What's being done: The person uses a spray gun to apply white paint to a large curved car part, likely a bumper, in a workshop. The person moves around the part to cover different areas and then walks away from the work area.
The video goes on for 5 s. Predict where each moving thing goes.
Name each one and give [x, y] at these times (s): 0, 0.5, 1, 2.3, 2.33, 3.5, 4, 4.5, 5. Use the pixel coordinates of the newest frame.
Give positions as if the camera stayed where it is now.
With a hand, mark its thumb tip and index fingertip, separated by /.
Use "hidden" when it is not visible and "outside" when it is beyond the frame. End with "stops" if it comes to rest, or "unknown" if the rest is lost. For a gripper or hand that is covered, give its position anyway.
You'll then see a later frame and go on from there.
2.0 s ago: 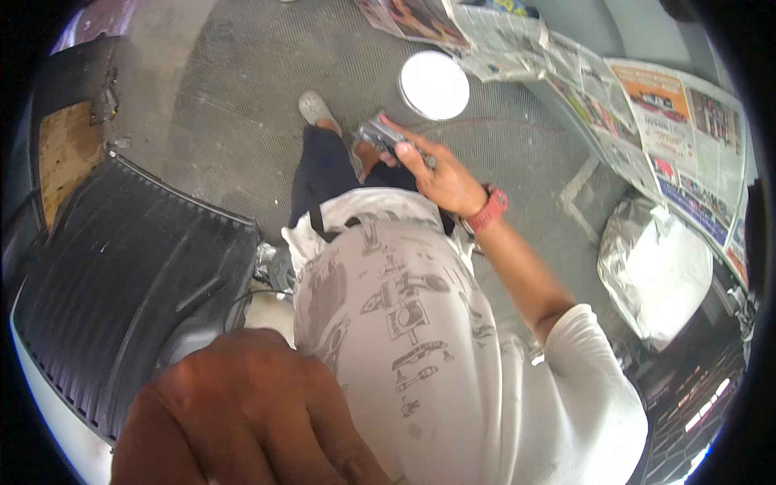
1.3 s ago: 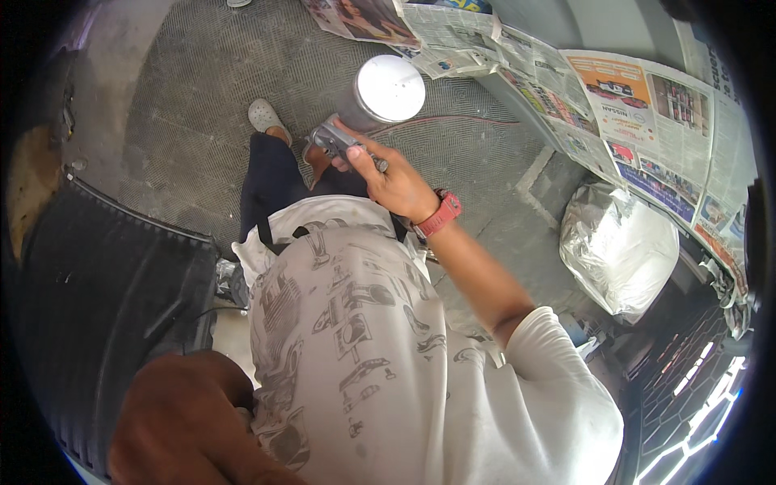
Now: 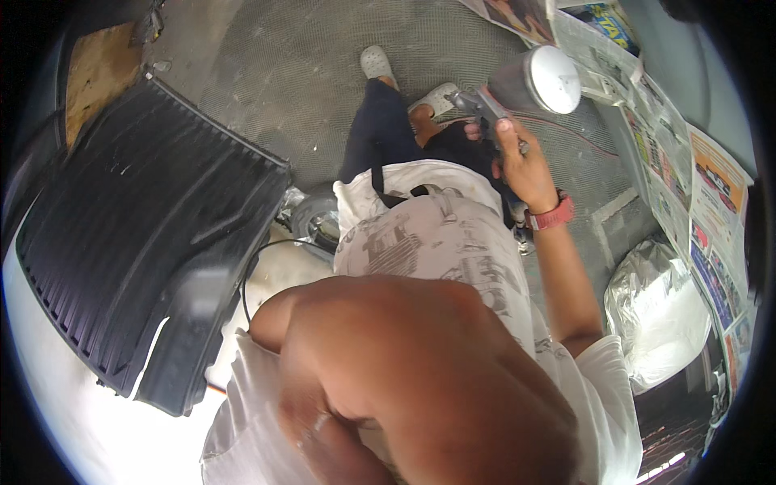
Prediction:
metal paint spray gun with cup: [509, 95] [528, 94] [525, 86] outside outside [596, 55] [604, 74] outside [650, 155]
left hand: outside outside [353, 448]/[405, 451] [391, 57]/[400, 56] [388, 53]/[397, 52] [482, 99]/[491, 100] [475, 98]/[485, 101] [429, 50]/[444, 53] [512, 137]/[522, 140]
right hand: [498, 118]/[484, 95] [506, 116]/[495, 93] [505, 110]/[497, 82] outside outside [571, 39]/[577, 28] [575, 42]/[580, 38] outside [651, 128]/[615, 92]

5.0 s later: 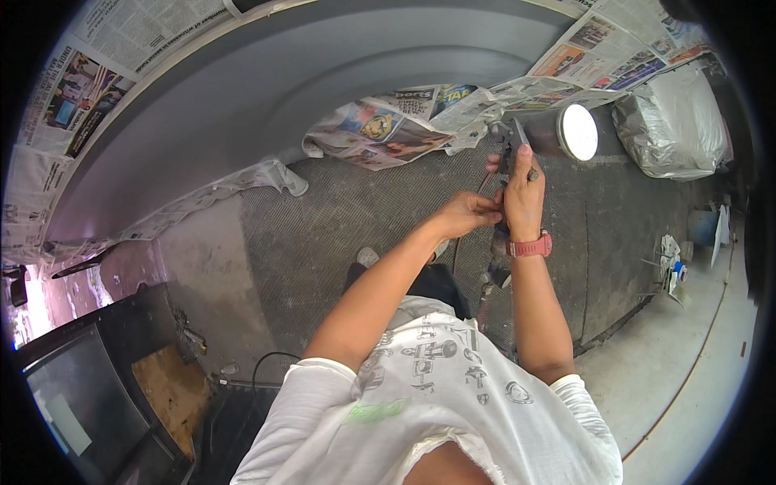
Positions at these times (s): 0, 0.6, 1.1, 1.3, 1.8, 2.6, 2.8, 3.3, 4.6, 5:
metal paint spray gun with cup: [538, 138] [398, 130] [538, 117] [562, 130] [400, 121] [544, 128] [433, 119] [521, 100] [510, 63] [579, 127]
left hand: [498, 219]/[502, 212] [417, 237]/[424, 220] [356, 263]/[356, 260] [344, 274]/[343, 274] [339, 283]/[336, 281] [339, 281]/[334, 279] [338, 280]/[334, 279] [336, 290]/[331, 288] [335, 286]/[331, 283] [335, 283]/[331, 281]
right hand: [524, 143]/[499, 145] [387, 157]/[375, 160] [529, 128]/[501, 132] [549, 134]/[518, 134] [397, 141]/[375, 147] [543, 141]/[503, 126] [434, 147]/[395, 152] [519, 113]/[478, 118] [518, 71]/[471, 72] [574, 131]/[538, 121]

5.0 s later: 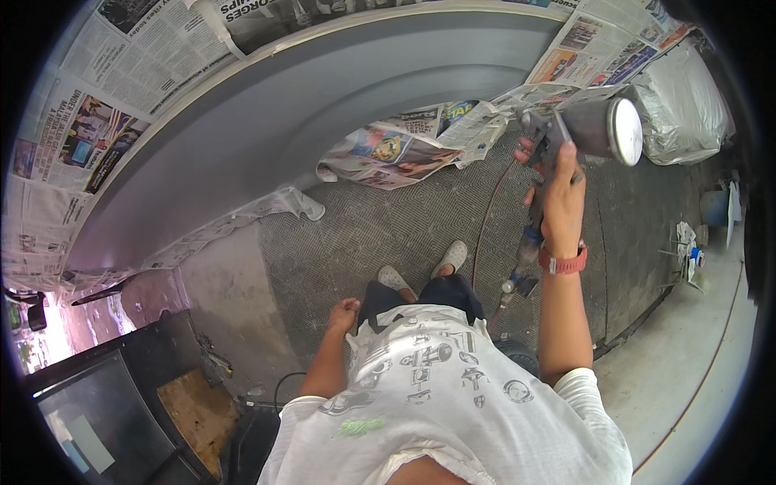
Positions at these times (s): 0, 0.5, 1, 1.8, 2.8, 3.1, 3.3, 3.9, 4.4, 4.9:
metal paint spray gun with cup: [575, 133] [410, 183] [550, 134] [418, 201] [436, 219] [481, 188] [522, 185] [450, 202] [428, 193] [533, 174]
left hand: [358, 304]/[354, 301] [358, 303]/[354, 302] [354, 310]/[349, 307] [375, 314]/[366, 311] [417, 314]/[405, 313] [419, 313]/[407, 311] [425, 304]/[413, 301] [470, 259]/[468, 253] [449, 259]/[450, 253] [481, 245]/[490, 243]
right hand: [570, 139]/[536, 132] [404, 224]/[385, 199] [541, 150]/[513, 146] [428, 235]/[417, 225] [450, 243]/[440, 234] [474, 211]/[469, 202] [505, 205]/[501, 182] [473, 218]/[460, 211] [437, 215]/[424, 201] [515, 181]/[513, 163]

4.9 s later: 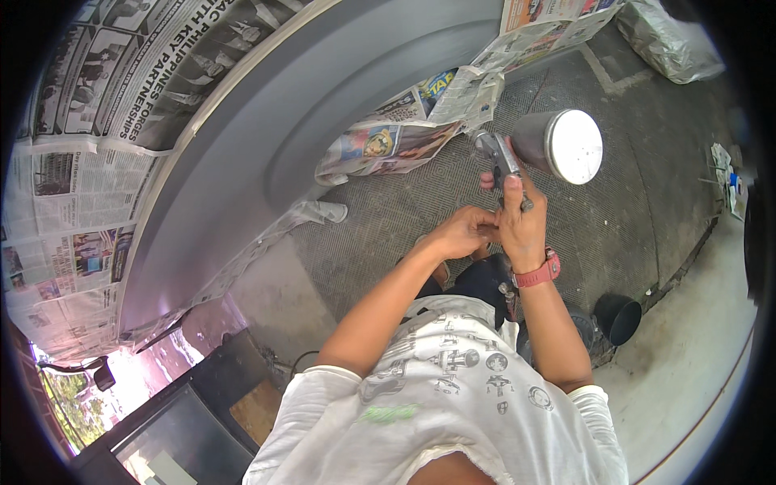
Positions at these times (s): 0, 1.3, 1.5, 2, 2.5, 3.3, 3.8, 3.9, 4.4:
metal paint spray gun with cup: [533, 149] [504, 129] [391, 162] [464, 151] [374, 189] [538, 103] [367, 132] [378, 111] [580, 163]
left hand: [491, 237]/[502, 233] [387, 276]/[382, 272] [391, 273]/[387, 267] [459, 271]/[447, 266] [429, 277]/[428, 269] [504, 238]/[500, 231] [421, 269]/[421, 255] [420, 263]/[426, 245] [399, 276]/[393, 272]
right hand: [505, 173]/[503, 145] [483, 166]/[456, 161] [380, 221]/[371, 193] [423, 210]/[409, 163] [355, 250]/[346, 212] [518, 144]/[477, 149] [347, 202]/[329, 185] [381, 164]/[356, 162] [556, 197]/[531, 168]

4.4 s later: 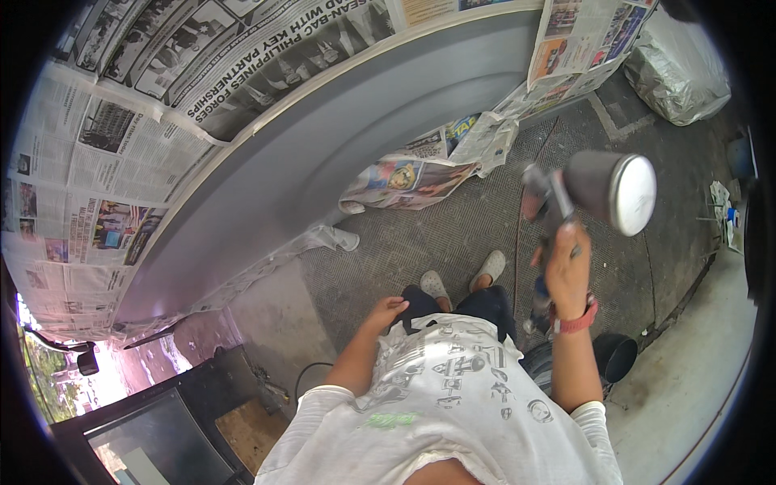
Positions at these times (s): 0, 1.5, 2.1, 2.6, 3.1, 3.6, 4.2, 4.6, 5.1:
metal paint spray gun with cup: [582, 194] [612, 219] [603, 133] [604, 132] [621, 151] [635, 183] [616, 145] [604, 133] [592, 159]
left hand: [409, 303]/[403, 300] [515, 280]/[509, 284] [547, 263]/[542, 268] [617, 245]/[612, 251] [652, 244]/[648, 247] [665, 248]/[661, 249] [655, 251]/[652, 253] [651, 231]/[646, 235] [629, 263]/[622, 266]
right hand: [563, 220]/[542, 200] [601, 235]/[602, 223] [608, 158]/[598, 138] [619, 149]/[603, 140] [637, 164]/[620, 156] [648, 191]/[634, 187] [630, 157]/[617, 154] [619, 145]/[605, 142] [607, 175]/[592, 168]

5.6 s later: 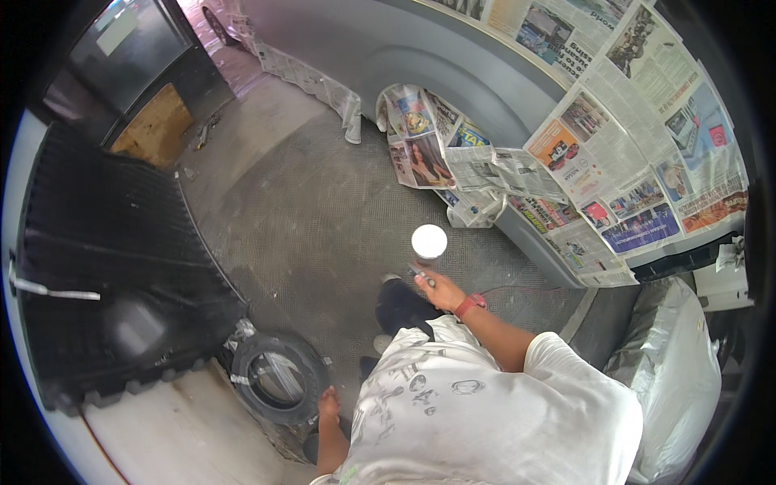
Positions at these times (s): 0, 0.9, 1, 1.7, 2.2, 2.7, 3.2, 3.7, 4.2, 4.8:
metal paint spray gun with cup: [426, 252] [204, 121] [197, 115] [180, 77] [210, 49] [247, 43] [248, 50] [245, 49] [255, 35] [292, 52]
left hand: [332, 385]/[334, 386] [237, 172]/[240, 169] [228, 167]/[230, 162] [195, 122]/[197, 119] [213, 85]/[216, 83] [228, 77]/[232, 79] [221, 81]/[225, 82] [223, 77]/[227, 76] [193, 114]/[196, 120] [206, 111]/[209, 115]
right hand: [417, 277]/[419, 268] [193, 126]/[202, 134] [184, 119]/[195, 126] [167, 79]/[176, 85] [196, 47]/[203, 53] [228, 39]/[238, 42] [231, 42]/[237, 49] [228, 42]/[239, 42] [244, 38]/[251, 39] [284, 52]/[285, 62]

